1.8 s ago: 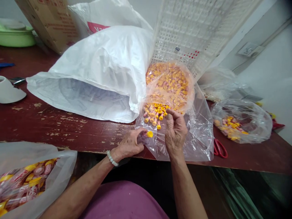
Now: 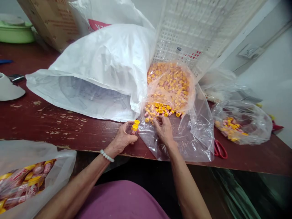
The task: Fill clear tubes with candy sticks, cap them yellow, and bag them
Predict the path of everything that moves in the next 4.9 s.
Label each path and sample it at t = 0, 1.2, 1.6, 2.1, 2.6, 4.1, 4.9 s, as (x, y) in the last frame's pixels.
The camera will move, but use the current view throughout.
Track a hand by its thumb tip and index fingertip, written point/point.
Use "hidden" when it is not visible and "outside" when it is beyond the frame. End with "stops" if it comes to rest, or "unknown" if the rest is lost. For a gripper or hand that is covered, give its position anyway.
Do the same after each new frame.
bunch of clear plastic tubes: (132, 129) (135, 132) (140, 137) (144, 141) (138, 134) (146, 137) (148, 138)
yellow cap with pink candy stick: (137, 122) (141, 126) (142, 127) (143, 128) (145, 129) hidden hidden
yellow cap with pink candy stick: (135, 128) (140, 133) (140, 133) (141, 134) (142, 135) hidden hidden
yellow cap with pink candy stick: hidden (167, 123) (143, 138) (145, 142) (135, 134) (147, 137) (148, 140)
yellow cap with pink candy stick: hidden hidden hidden hidden (168, 114) (153, 131) (151, 133)
left hand: (139, 137)/(138, 124) (137, 139)/(141, 127) (139, 140)/(146, 132) (141, 147)/(148, 140) (140, 141)/(144, 129) (148, 144)/(155, 133) (146, 146)/(152, 138)
right hand: (155, 119)/(158, 117) (169, 122)/(167, 119) (146, 136)/(145, 134) (153, 120)/(150, 115) (166, 113)/(165, 113) (152, 132)/(149, 128) (154, 128)/(153, 126)

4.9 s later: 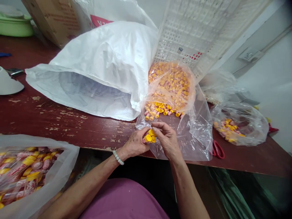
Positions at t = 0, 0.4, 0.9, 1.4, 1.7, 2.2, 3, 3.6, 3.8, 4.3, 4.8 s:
bunch of clear plastic tubes: (148, 137) (149, 147) (140, 141) (142, 144) (142, 141) (135, 142) outside hidden hidden hidden hidden
left hand: (146, 144)/(152, 137) (147, 150)/(151, 147) (146, 149)/(145, 142) (148, 154)/(150, 147) (148, 150)/(151, 141) (143, 151)/(146, 142) outside outside (32, 108)/(36, 100) (108, 87)/(104, 87) (110, 96)/(108, 93)
right hand: (154, 127)/(153, 124) (146, 119)/(153, 109) (134, 156)/(143, 126) (139, 154)/(138, 136) (136, 155)/(150, 124) (134, 156)/(142, 132) (117, 155)/(122, 134) (120, 149)/(119, 142) (126, 142)/(126, 137) (133, 137)/(132, 134) (134, 137)/(133, 133)

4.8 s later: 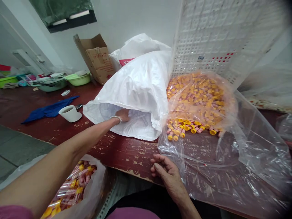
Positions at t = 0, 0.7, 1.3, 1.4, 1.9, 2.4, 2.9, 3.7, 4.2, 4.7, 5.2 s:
bunch of clear plastic tubes: hidden (144, 154) (139, 176) (145, 182) (151, 183) (153, 175) (146, 165) (145, 163) (150, 166) (151, 169) (150, 162)
yellow cap with pink candy stick: hidden hidden hidden hidden hidden hidden hidden hidden (161, 161) (160, 162) (156, 154)
left hand: (133, 117)/(131, 114) (144, 162)/(142, 154) (140, 146)/(147, 155) (141, 149)/(150, 157) (157, 165)/(161, 161) (160, 181)/(164, 161) (158, 172)/(155, 161) (159, 168)/(156, 158) (161, 173)/(158, 166) (160, 172)/(159, 168) (159, 160)/(158, 156)
right hand: (155, 163)/(154, 157) (151, 169)/(166, 141) (171, 177)/(167, 160) (161, 177)/(159, 161) (155, 175)/(154, 164) (184, 165)/(180, 159) (172, 159)/(166, 155) (186, 142)/(183, 138) (160, 177)/(168, 154) (153, 183)/(158, 165) (189, 132)/(192, 130)

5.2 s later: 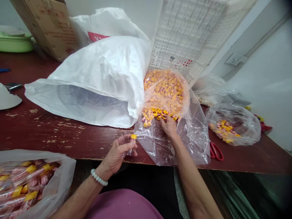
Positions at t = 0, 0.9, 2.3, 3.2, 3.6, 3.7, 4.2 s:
bunch of clear plastic tubes: (128, 145) (130, 147) (131, 149) (135, 148) (135, 150) (134, 152) (134, 147)
yellow cap with pink candy stick: (133, 137) (136, 141) (138, 143) hidden hidden hidden hidden
yellow cap with pink candy stick: hidden hidden hidden (137, 149) (136, 152) (135, 151) (131, 146)
left hand: (136, 142)/(135, 139) (139, 146)/(136, 141) (141, 150)/(137, 149) (143, 152)/(141, 148) (144, 155)/(142, 150) (145, 154)/(142, 152) (141, 156)/(139, 153)
right hand: (160, 119)/(161, 117) (166, 121)/(166, 119) (157, 127)/(154, 121) (141, 144)/(141, 139) (138, 146)/(136, 144) (137, 148)/(135, 142) (143, 152)/(133, 144)

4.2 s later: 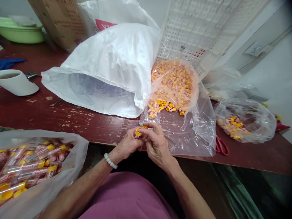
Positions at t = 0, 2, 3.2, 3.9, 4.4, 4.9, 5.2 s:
bunch of clear plastic tubes: (141, 134) outside hidden hidden hidden hidden hidden
bunch of clear plastic tubes: hidden hidden hidden (124, 105) (118, 109) (118, 111) (118, 112)
left hand: (147, 143)/(146, 140) (12, 188)/(6, 179) (123, 93)/(121, 91) (119, 110)/(126, 100) (119, 108)/(119, 103) (116, 111)/(124, 106) (122, 104)/(123, 106)
right hand: (149, 139)/(141, 131) (146, 134)/(147, 127) (150, 130)/(148, 128) (142, 126)/(139, 115) (128, 115)/(124, 110) (123, 114)/(119, 108) (120, 115)/(119, 107)

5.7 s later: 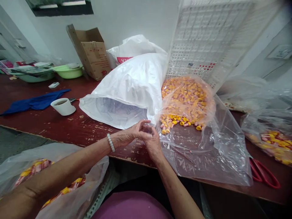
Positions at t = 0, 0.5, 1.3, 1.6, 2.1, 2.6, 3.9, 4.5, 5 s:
bunch of clear plastic tubes: (146, 129) (150, 148) (152, 147) (147, 144) (155, 143) (155, 143) (158, 149) (160, 152) (151, 148)
yellow cap with pink candy stick: hidden hidden hidden hidden hidden hidden (178, 147) (167, 152) (156, 146)
left hand: (152, 133)/(151, 122) (161, 157)/(159, 144) (161, 147)/(162, 140) (154, 141)/(153, 137) (162, 141)/(161, 137) (162, 145)/(161, 141) (167, 156)/(166, 150) (167, 160)/(166, 155) (160, 154)/(157, 149)
right hand: (140, 131)/(141, 127) (142, 160)/(146, 143) (142, 161)/(156, 135) (179, 134)/(177, 129) (154, 128)/(154, 126) (173, 125)/(173, 121) (179, 148)/(176, 145) (180, 139)/(177, 132) (183, 135)/(188, 134)

